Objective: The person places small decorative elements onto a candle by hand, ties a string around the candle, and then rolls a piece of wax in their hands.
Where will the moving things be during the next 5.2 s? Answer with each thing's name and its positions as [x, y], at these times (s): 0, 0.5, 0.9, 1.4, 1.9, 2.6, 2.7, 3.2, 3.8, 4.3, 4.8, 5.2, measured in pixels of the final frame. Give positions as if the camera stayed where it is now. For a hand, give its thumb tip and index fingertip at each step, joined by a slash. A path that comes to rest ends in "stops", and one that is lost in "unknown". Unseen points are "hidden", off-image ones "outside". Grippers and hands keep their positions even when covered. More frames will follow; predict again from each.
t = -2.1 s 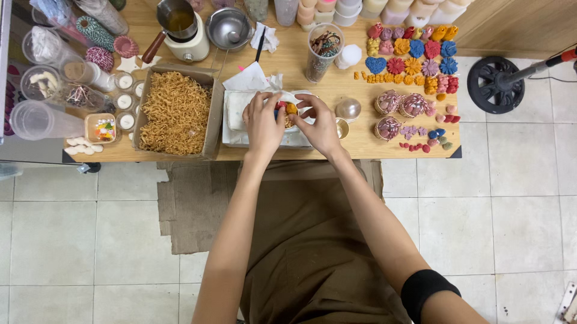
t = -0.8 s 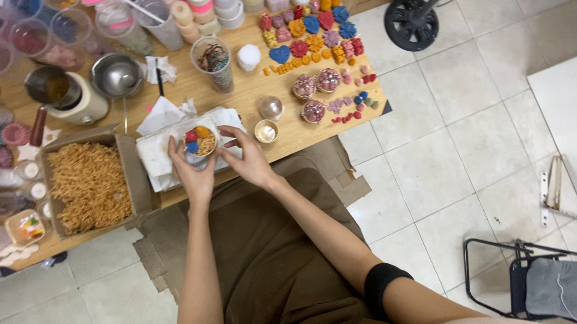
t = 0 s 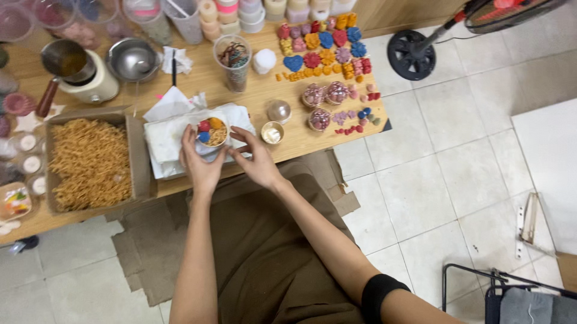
small round candle cup with colorful decorations: [212, 132] [208, 134] [208, 134] [203, 137] [203, 135] [201, 136] [202, 137] [202, 138] [203, 139] stops
small gray-green wax piece: [376, 121] [376, 121] [376, 121] [376, 121] [376, 121] [376, 121] [376, 121] [371, 117] [372, 133] [244, 136] [201, 146] [198, 147]
right hand: [230, 153]/[234, 127] [246, 142]/[246, 124] [305, 129]/[303, 121] [352, 131]/[351, 125] [317, 139]/[322, 125] [357, 139]/[363, 132] [366, 133]/[374, 124] [366, 125]/[372, 117] [361, 131]/[370, 132] [246, 142]/[250, 130] [215, 148]/[217, 131] [212, 146]/[217, 134]

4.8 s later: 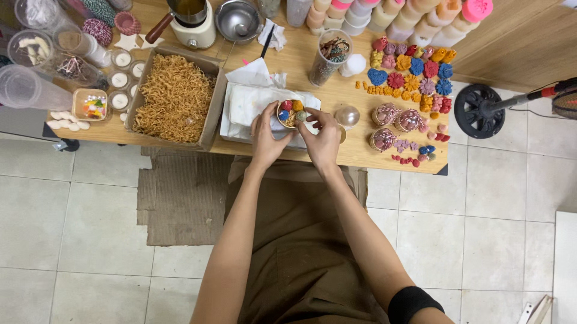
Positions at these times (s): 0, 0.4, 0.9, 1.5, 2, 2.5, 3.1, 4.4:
small round candle cup with colorful decorations: [290, 113] [291, 114] [290, 112] [280, 108] [279, 109] [279, 110] [279, 110] [286, 116]
small gray-green wax piece: [300, 116] [299, 116] [301, 114] [293, 108] stops
small pink wax piece: [424, 128] [424, 128] [424, 128] [424, 128] [424, 128] [424, 128] [423, 116] [288, 119]
right hand: [298, 123]/[306, 109] [298, 120]/[305, 112] [302, 123]/[315, 106] [408, 140]/[411, 134] [431, 137]/[438, 128] [417, 126]/[440, 110] [416, 118]/[421, 117] [296, 120]/[296, 115]

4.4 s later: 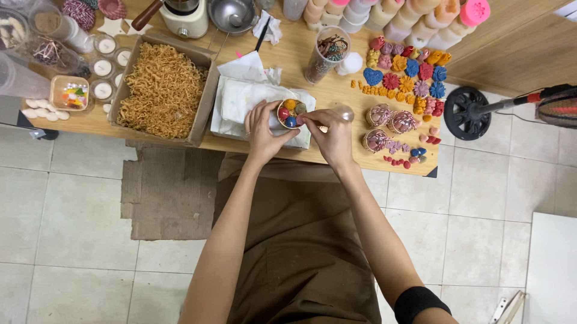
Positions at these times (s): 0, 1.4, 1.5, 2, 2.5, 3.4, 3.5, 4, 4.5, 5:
small pink wax piece: [300, 120] [307, 111] [308, 111] [311, 112] [309, 115] [433, 166] [430, 163] [437, 141] [436, 145] [435, 149]
small pink wax piece: [417, 123] [417, 123] [417, 123] [417, 123] [417, 123] [417, 123] [417, 123] [417, 123] [417, 123] [427, 108]
left hand: [297, 131]/[278, 102] [295, 122]/[293, 109] [296, 121]/[294, 109] [297, 122]/[296, 109] [298, 123]/[295, 110] [296, 128]/[273, 93] [294, 128]/[272, 93] [294, 129]/[272, 94] [298, 131]/[275, 95] [293, 129]/[268, 92]
right hand: [305, 120]/[305, 114] [306, 114]/[308, 103] [307, 113]/[308, 104] [307, 115]/[310, 107] [309, 116]/[309, 107] [436, 168]/[433, 166] [434, 167]/[431, 165] [434, 142]/[434, 140] [427, 123]/[435, 117] [425, 109]/[428, 104]

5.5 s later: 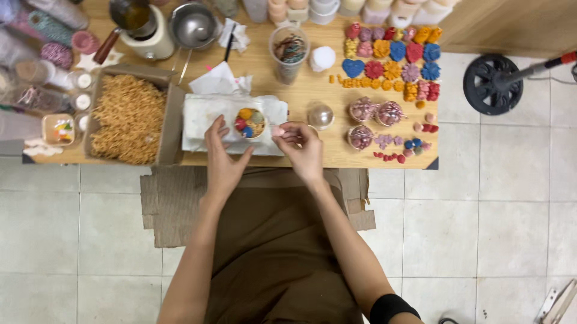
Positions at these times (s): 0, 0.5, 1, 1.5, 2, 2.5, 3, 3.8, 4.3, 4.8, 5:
small pink wax piece: [278, 131] [243, 135] [233, 137] [238, 135] [369, 141] [417, 118] [411, 119] [417, 131] stops
small mauve wax piece: [408, 152] [408, 152] [408, 152] [408, 152] [408, 152] [408, 152] [408, 152] [398, 138] [277, 130] [235, 131] [235, 132]
left hand: [253, 149]/[220, 116] [249, 149]/[216, 118] [249, 148]/[217, 117] [250, 148]/[219, 117] [239, 158]/[211, 126] [246, 166]/[220, 134] [246, 167]/[222, 135] [244, 170]/[219, 139] [247, 178]/[221, 150] [238, 182]/[210, 155] [238, 179]/[212, 152]
right hand: [277, 138]/[284, 126] [256, 136]/[259, 126] [248, 136]/[250, 126] [252, 137]/[249, 122] [359, 142]/[367, 129] [415, 117]/[417, 118] [408, 116]/[412, 119] [396, 138]/[401, 137] [294, 129]/[293, 122] [253, 123]/[251, 119] [253, 123]/[250, 119]

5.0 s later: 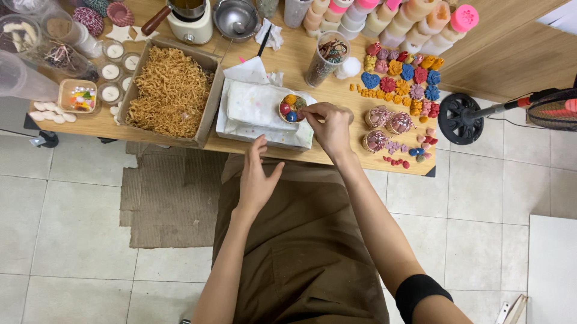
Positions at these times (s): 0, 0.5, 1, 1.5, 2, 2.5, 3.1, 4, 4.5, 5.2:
small mauve wax piece: [301, 114] [307, 109] stops
left hand: [282, 164]/[262, 134] [291, 99]/[294, 83] [300, 100]/[310, 95] [301, 101]/[306, 98] [292, 104]/[301, 87] [298, 123]/[298, 109] [297, 121]/[296, 109] [308, 116]/[299, 104] [309, 116]/[301, 107] [302, 121]/[297, 107]
right hand: [306, 112]/[304, 108] [306, 116]/[313, 101] [305, 115]/[309, 104] [307, 113]/[308, 104] [309, 117]/[312, 104] [308, 114]/[307, 106] [306, 116]/[302, 104] [309, 101]/[307, 91] [309, 99]/[303, 90] [308, 113]/[313, 102]

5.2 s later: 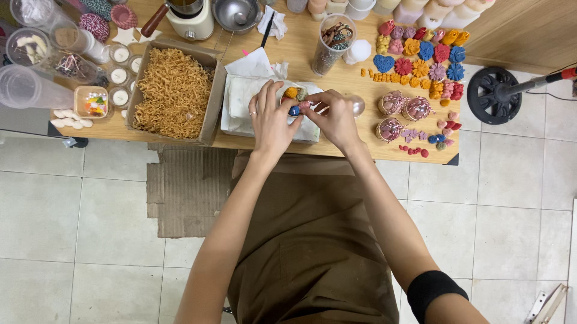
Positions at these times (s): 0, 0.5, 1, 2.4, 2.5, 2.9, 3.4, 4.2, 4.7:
left hand: [299, 120]/[293, 105] [294, 118]/[293, 107] [293, 118]/[293, 107] [252, 83]/[251, 68] [242, 93]/[242, 79] [274, 125]/[270, 110] [296, 121]/[290, 102] [286, 101]/[284, 99] [287, 95]/[283, 94]
right hand: [304, 111]/[310, 99] [304, 110]/[306, 103] [303, 109]/[307, 105] [317, 85]/[320, 76] [310, 99]/[314, 86] [299, 110]/[306, 101] [302, 114]/[299, 101] [295, 112]/[296, 106] [294, 112]/[294, 106]

